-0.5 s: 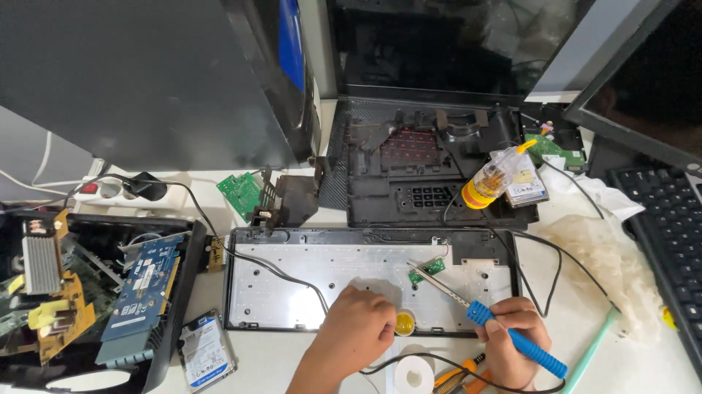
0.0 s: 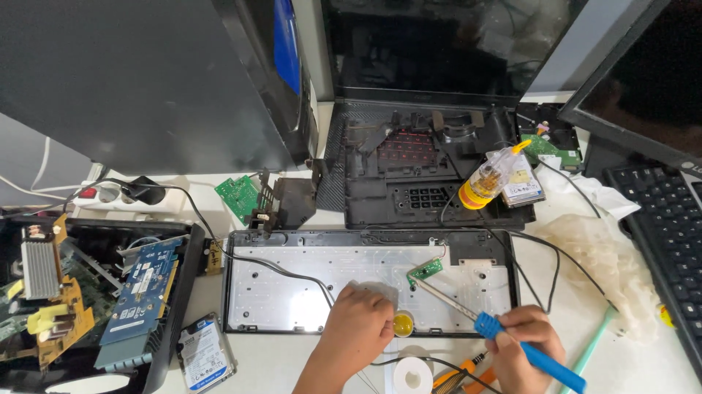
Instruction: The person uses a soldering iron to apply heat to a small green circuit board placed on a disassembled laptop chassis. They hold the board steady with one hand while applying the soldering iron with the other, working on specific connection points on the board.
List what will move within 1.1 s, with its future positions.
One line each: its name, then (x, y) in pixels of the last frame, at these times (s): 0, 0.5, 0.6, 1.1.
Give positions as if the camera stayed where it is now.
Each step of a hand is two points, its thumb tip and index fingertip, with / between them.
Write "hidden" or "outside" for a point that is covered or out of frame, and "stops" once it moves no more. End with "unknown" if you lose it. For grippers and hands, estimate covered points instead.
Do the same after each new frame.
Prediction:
blue-handled soldering iron: (497, 331) (482, 364) (480, 363) (472, 355)
right hand: (503, 333)/(510, 344) (491, 357)/(502, 376) (486, 358)/(498, 375) (480, 350)/(488, 367)

